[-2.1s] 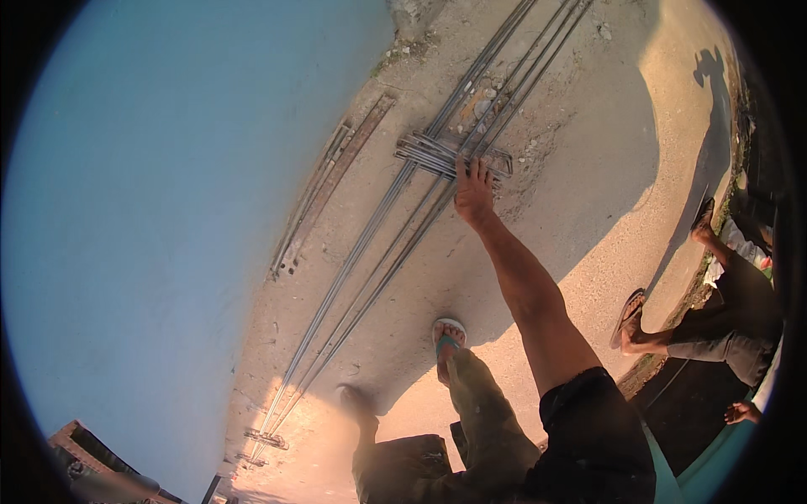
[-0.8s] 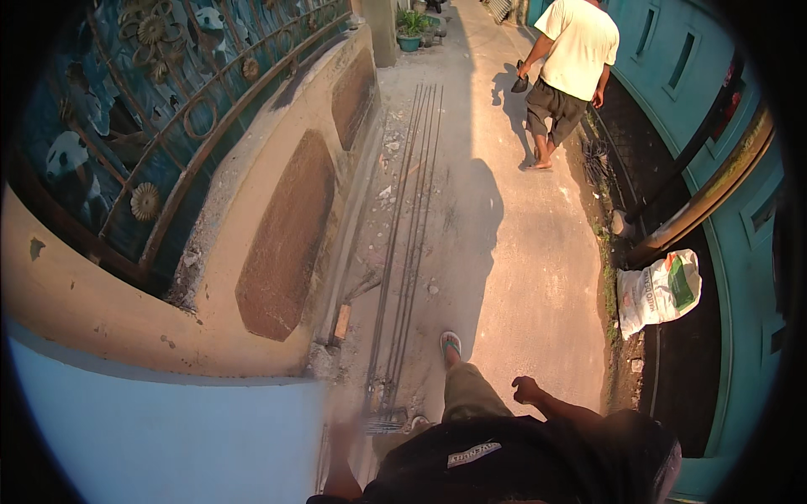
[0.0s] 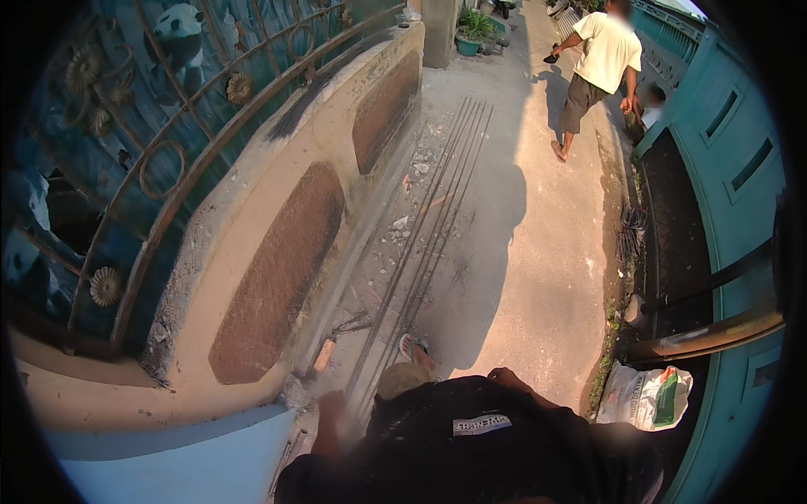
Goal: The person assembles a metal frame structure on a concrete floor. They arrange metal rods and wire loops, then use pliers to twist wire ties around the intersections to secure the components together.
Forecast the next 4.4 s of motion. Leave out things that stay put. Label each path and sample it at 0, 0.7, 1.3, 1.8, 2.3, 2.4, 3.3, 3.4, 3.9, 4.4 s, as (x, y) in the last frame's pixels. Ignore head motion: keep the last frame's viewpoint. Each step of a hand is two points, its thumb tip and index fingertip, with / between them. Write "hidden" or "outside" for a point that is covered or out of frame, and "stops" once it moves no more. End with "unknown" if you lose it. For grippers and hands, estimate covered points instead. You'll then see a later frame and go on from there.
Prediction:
bundle of black tie wire: (303, 103) (303, 103) (303, 103) (330, 98) (321, 91) (318, 94) (339, 315) (342, 321) (389, 434) (389, 436)
left hand: (344, 395)/(340, 393) (343, 350)/(342, 348) (403, 359)/(403, 362) (406, 338)/(399, 341) (445, 342)/(441, 344) (442, 340)/(438, 342) (328, 301)/(330, 289) (329, 317)/(336, 300) (365, 439)/(364, 414) (392, 457)/(400, 447)
right hand: (489, 381)/(489, 379) (449, 196)/(448, 190) (352, 78)/(335, 70) (336, 81)/(323, 75) (342, 69)/(326, 63) (337, 75)/(319, 73) (368, 280)/(346, 280) (375, 285)/(350, 286) (398, 236)/(387, 232) (395, 289)/(390, 285)

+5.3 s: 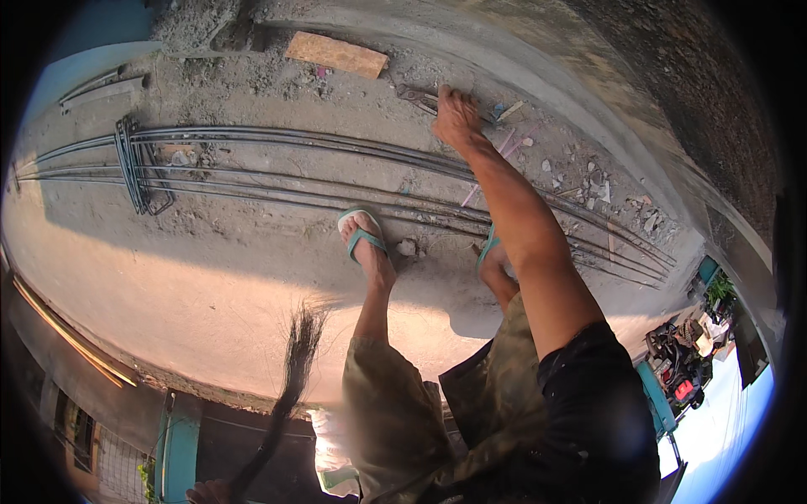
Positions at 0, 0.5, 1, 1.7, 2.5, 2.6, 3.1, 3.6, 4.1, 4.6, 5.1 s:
bundle of black tie wire: (246, 476) (230, 496) outside outside (97, 464) (83, 452) hidden hidden hidden hidden hidden
long-handled pliers: (435, 103) (496, 134) (602, 344) hidden hidden hidden hidden hidden hidden hidden hidden
left hand: outside outside/(231, 503) unknown
right hand: (439, 119)/(447, 92) (513, 152)/(513, 128) (589, 339)/(589, 322) unknown

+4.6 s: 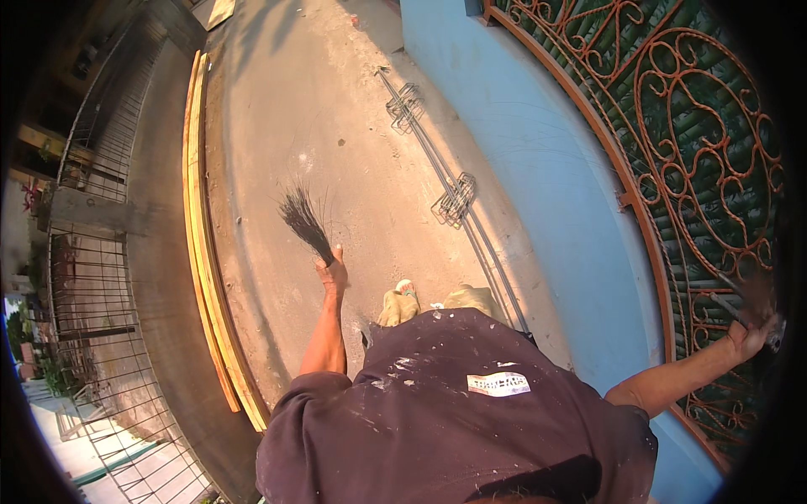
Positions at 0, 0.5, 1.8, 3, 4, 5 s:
bundle of black tie wire: (324, 249) (282, 143) (344, 11) (488, 178) stops
long-handled pliers: (750, 318) (538, 164) (433, 134) (402, 71) (389, 11) (408, 35)
thin strand of tie wire: hidden hidden hidden (408, 67) outside (371, 10)
left hand: (338, 248)/(336, 263) (300, 97)/(301, 111) outside (412, 63)/(417, 72) outside outside
right hand: (773, 309)/(766, 311) (531, 156)/(532, 169) (437, 124)/(434, 133) (410, 68)/(402, 73) (398, 10)/(397, 13) (406, 33)/(408, 43)

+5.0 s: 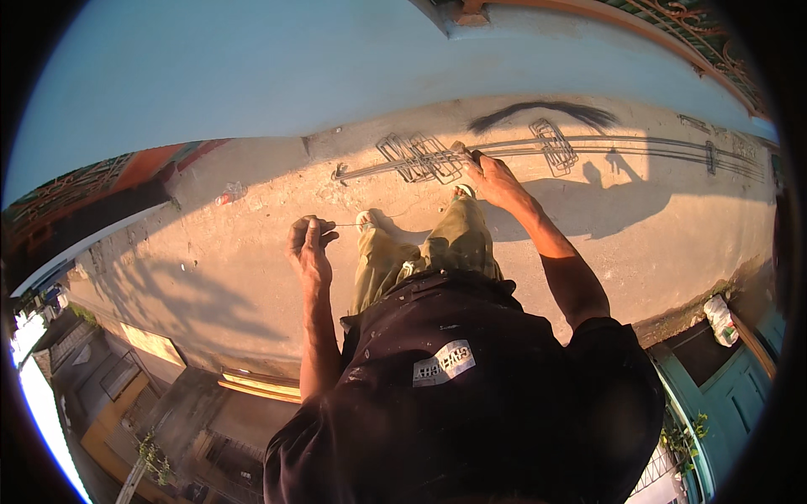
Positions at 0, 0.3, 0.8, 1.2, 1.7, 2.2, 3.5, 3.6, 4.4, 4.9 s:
long-handled pliers: (477, 164) (397, 230) (460, 250) (481, 233) (458, 203) (443, 214) (423, 214) stops
thin strand of tie wire: (385, 217) (356, 221) hidden hidden hidden hidden (342, 222) (337, 219) hidden hidden
long hooked steel rod: hidden hidden hidden hidden hidden hidden hidden hidden (460, 155) (466, 139)
left hand: (313, 221)/(319, 221) (346, 214)/(350, 214) (360, 299)/(368, 294) (326, 293)/(318, 289) (328, 299)/(327, 305) (337, 226)/(339, 225) (336, 218)/(337, 203) (332, 216)/(331, 201) (365, 170)/(364, 163) (363, 155)/(358, 153)
right hand: (469, 165)/(479, 166) (386, 248)/(378, 233) (448, 256)/(466, 257) (474, 241)/(488, 234) (455, 208)/(467, 207) (448, 209)/(449, 207) (345, 230)/(343, 224) (346, 226)/(345, 225) (449, 167)/(450, 173) (443, 172)/(445, 176)

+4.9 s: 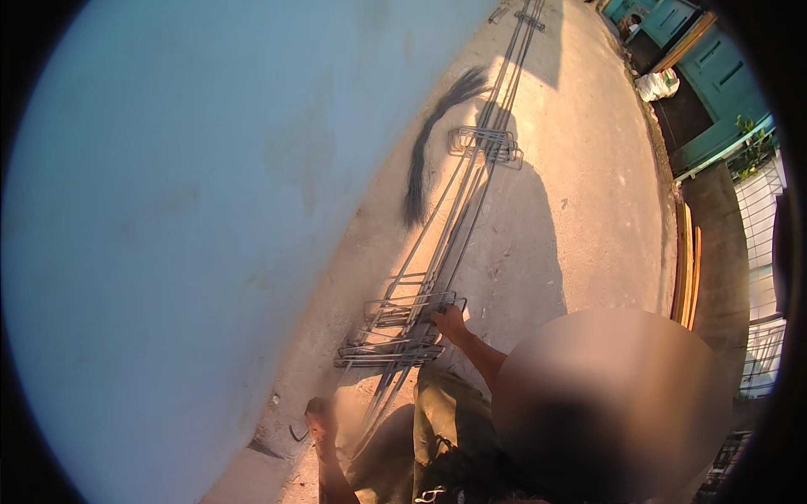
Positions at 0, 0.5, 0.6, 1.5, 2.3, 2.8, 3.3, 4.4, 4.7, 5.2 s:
rectangular steel loop: (378, 359) (378, 359) (378, 359) (378, 359) (337, 418) (340, 412) (337, 425) (347, 404) (334, 399) (363, 407)
bunch of long hooked steel rods: (467, 195) (455, 225) (452, 224) (447, 239) (442, 227) (441, 225) (441, 227) (442, 205) stops
long hooked steel rod: hidden (466, 233) (466, 233) (466, 233) (466, 233) (466, 233) (466, 233) (466, 233) (466, 233) (490, 219)
left hand: (333, 399)/(325, 402) (382, 414)/(364, 407) (394, 420)/(375, 412) (359, 441)/(346, 448) (358, 439)/(348, 439) (339, 436)/(345, 443) (329, 442)/(330, 444) (396, 435)/(386, 432) (394, 426)/(387, 427) (396, 423)/(394, 425)
right hand: (432, 311)/(438, 312) (426, 342)/(429, 325) (426, 338)/(429, 318) (413, 343)/(407, 333) (366, 431)/(361, 415) (377, 417)/(381, 407) (374, 431)/(374, 421) (377, 416)/(381, 408) (362, 413)/(363, 402) (431, 331)/(434, 333)

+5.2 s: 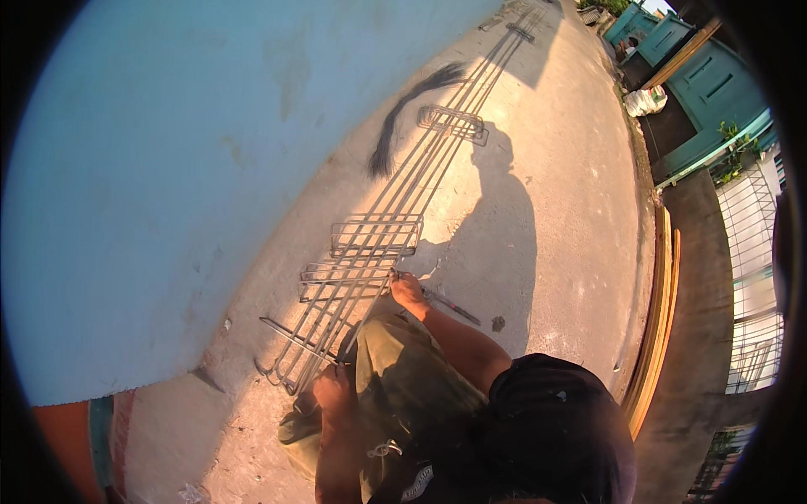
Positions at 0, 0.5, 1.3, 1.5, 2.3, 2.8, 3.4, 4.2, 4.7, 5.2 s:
rectangular steel loop: (298, 341) (291, 346) (273, 361) (275, 360) (291, 346) (278, 336) (288, 329) (293, 320) (292, 314) (281, 318)
long hooked steel rod: (436, 188) (428, 190) (402, 201) (404, 201) (403, 211) (404, 207) (409, 201) (409, 205) (411, 199) (413, 195)
left hand: (332, 370)/(330, 375) (331, 373)/(329, 377) (316, 387)/(316, 386) (321, 385)/(319, 381) (333, 378)/(330, 382) (317, 364)/(311, 367) (335, 357)/(324, 354) (338, 354)/(334, 356) (336, 344)/(332, 345) (328, 346)/(299, 331)
right hand: (375, 285)/(378, 290) (382, 270)/(383, 271) (324, 316)/(324, 313) (339, 322)/(334, 314) (350, 323)/(354, 305) (349, 322)/(352, 305) (351, 322)/(356, 307) (299, 324)/(306, 322) (373, 350)/(372, 351) (333, 337)/(331, 341)

